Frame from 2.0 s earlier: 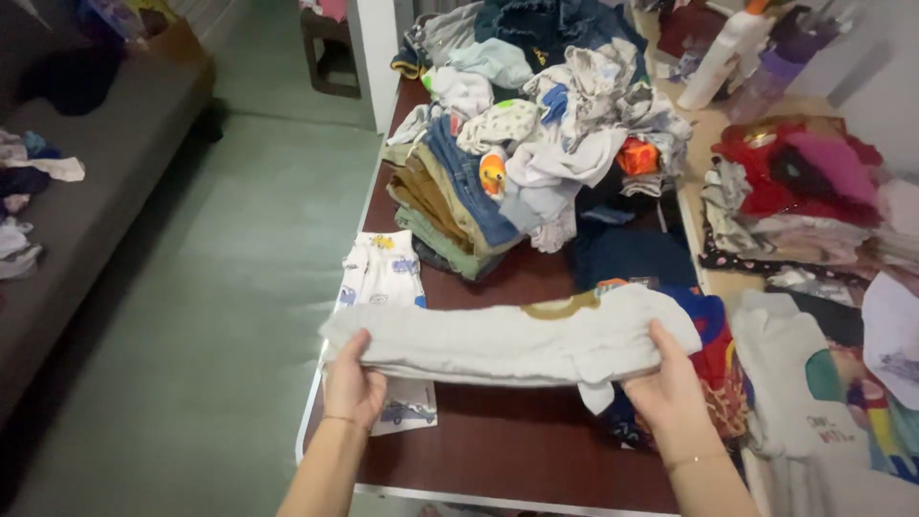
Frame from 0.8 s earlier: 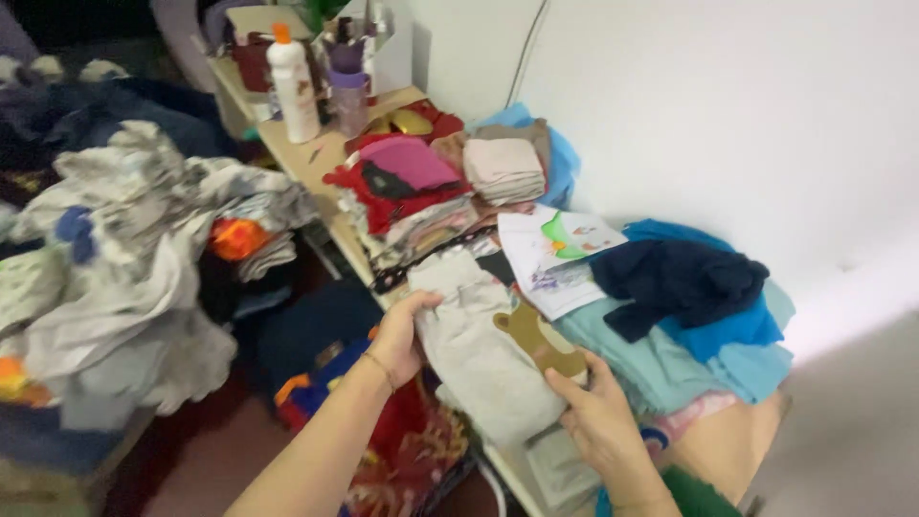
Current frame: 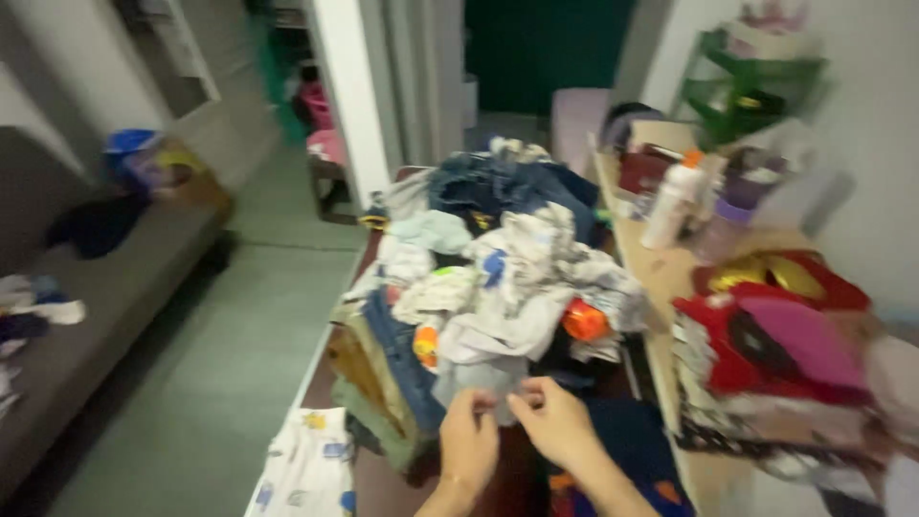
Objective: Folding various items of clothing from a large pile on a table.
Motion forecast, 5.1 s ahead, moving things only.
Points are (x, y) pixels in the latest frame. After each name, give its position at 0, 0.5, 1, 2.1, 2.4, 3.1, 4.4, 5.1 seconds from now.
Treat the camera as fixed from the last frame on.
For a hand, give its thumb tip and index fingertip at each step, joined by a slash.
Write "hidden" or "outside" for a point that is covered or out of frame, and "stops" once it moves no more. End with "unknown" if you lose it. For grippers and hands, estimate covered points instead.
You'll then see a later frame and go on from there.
white underwear: (503, 327) (467, 334) (425, 490) outside outside outside outside hidden
left hand: (490, 411)/(491, 398) (445, 378)/(446, 372) (369, 476)/(382, 470) outside outside outside outside (525, 427)/(528, 402)
right hand: (521, 400)/(535, 380) (495, 358)/(489, 331) (473, 491)/(474, 491) outside outside outside outside (571, 423)/(568, 403)

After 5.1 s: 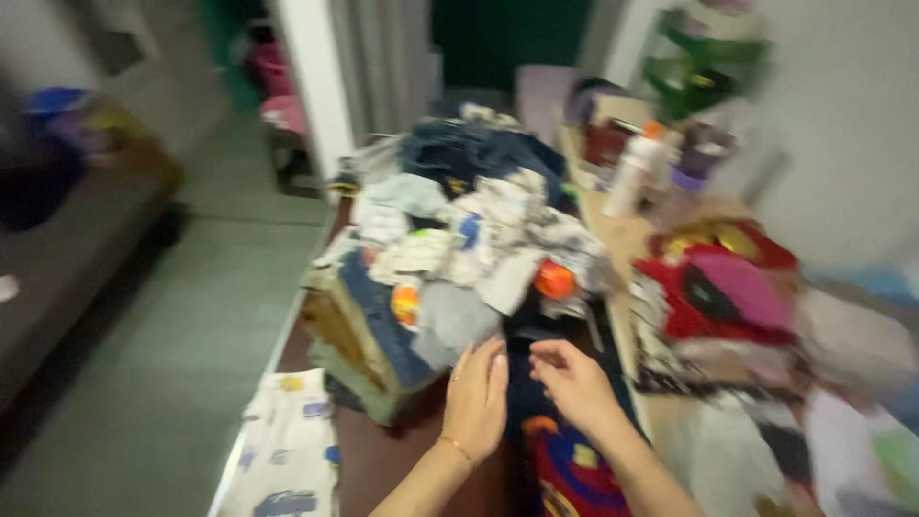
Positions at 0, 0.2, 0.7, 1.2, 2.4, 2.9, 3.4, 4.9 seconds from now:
small folded pale grey cloth: (505, 284) (507, 279) (500, 341) outside hidden hidden hidden outside
white cartoon-print pajama pants: (528, 215) (528, 215) (528, 215) (528, 215) (528, 215) (515, 213) (432, 304) (427, 231)
left hand: (503, 365)/(505, 345) (443, 358)/(438, 329) (462, 333)/(470, 330) outside (430, 309)/(445, 303) (417, 304)/(433, 305) (434, 293)/(422, 241) (173, 389)/(191, 372)
right hand: (544, 363)/(540, 347) (483, 303)/(517, 265) (517, 318)/(495, 317) outside (492, 285)/(500, 274) (496, 211)/(512, 197) (438, 230)/(414, 229) (616, 194)/(595, 168)

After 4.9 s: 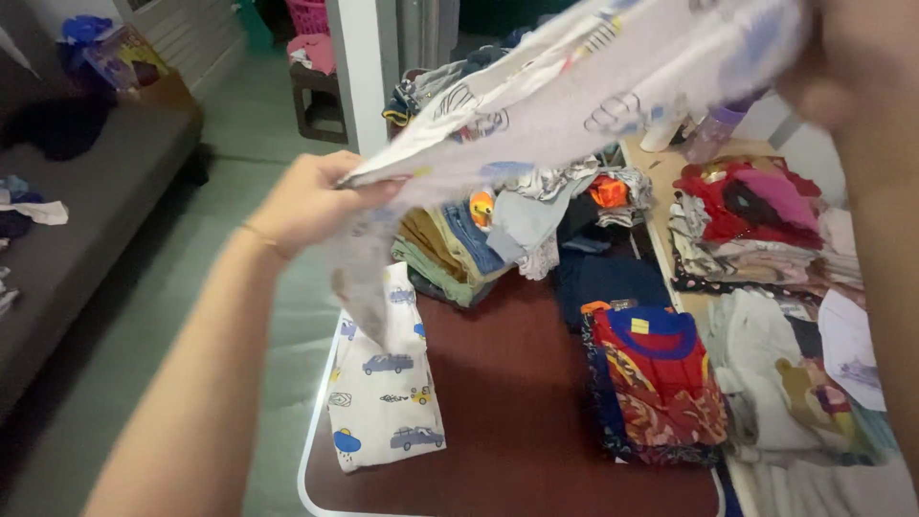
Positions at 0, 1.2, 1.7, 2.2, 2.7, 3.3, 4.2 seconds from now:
white cartoon-print pajama pants: (553, 101) (551, 350) (547, 350) (455, 363) (433, 377) (409, 332) (456, 236)
left hand: (392, 194)/(391, 192) (349, 383)/(335, 372) (351, 378)/(354, 380) (325, 330)/(394, 340) (358, 381)/(321, 365) (391, 423)/(398, 390) (516, 224)/(509, 195)
right hand: (762, 22)/(735, 14) (716, 290)/(709, 290) (713, 279)/(705, 276) (481, 292)/(468, 294) (495, 360)/(519, 348) (397, 262)/(399, 266) (540, 209)/(537, 206)

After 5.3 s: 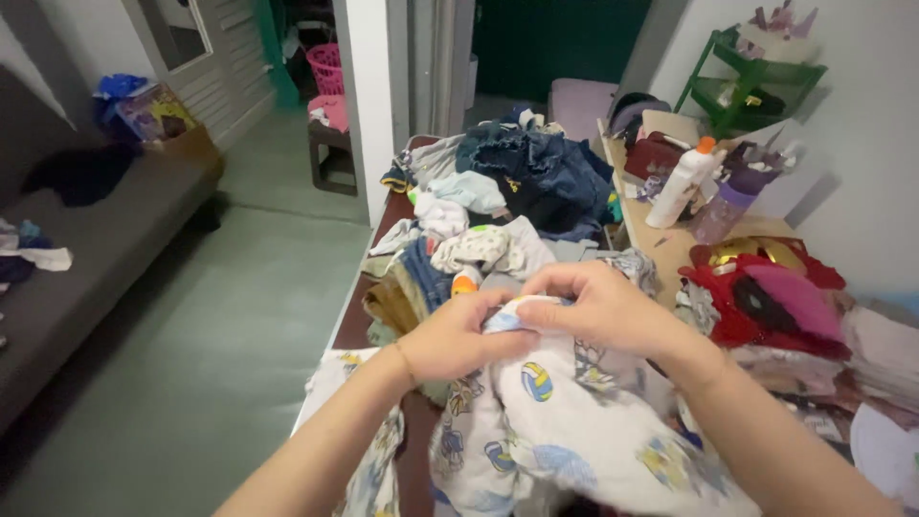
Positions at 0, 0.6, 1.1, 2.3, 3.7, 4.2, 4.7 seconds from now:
white cartoon-print pajama shirt with blue collar: (553, 409) (453, 428) (435, 386) (414, 510) outside outside outside
left hand: (528, 346)/(533, 308) (288, 449)/(293, 419) (230, 404)/(249, 381) outside outside outside (293, 515)/(284, 499)
right hand: (530, 320)/(522, 316) (570, 418)/(569, 419) (600, 435)/(578, 405) outside (354, 420)/(346, 387) (311, 467)/(304, 454) (346, 454)/(343, 434)

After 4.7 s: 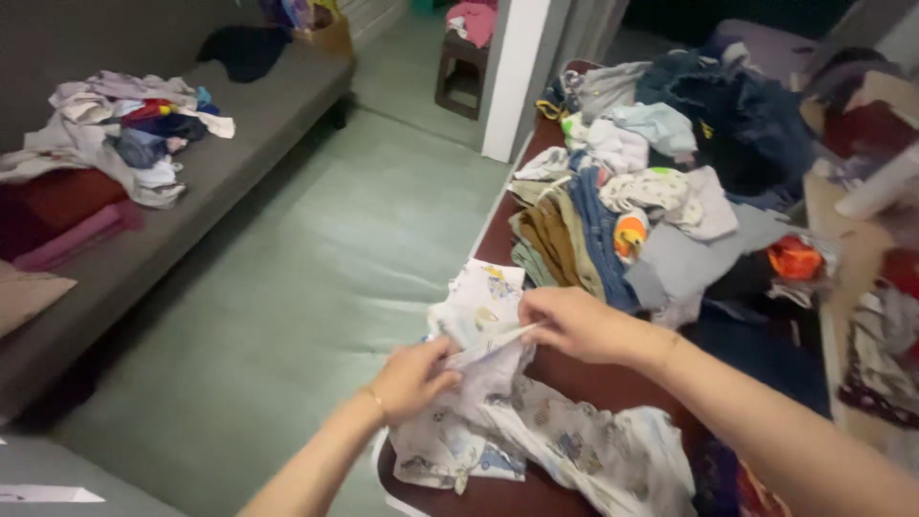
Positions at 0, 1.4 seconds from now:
white cartoon-print pajama shirt with blue collar: (538, 416) (612, 405)
left hand: (456, 381)/(447, 366) (581, 344)/(579, 332)
right hand: (525, 344)/(526, 326) (638, 315)/(628, 309)

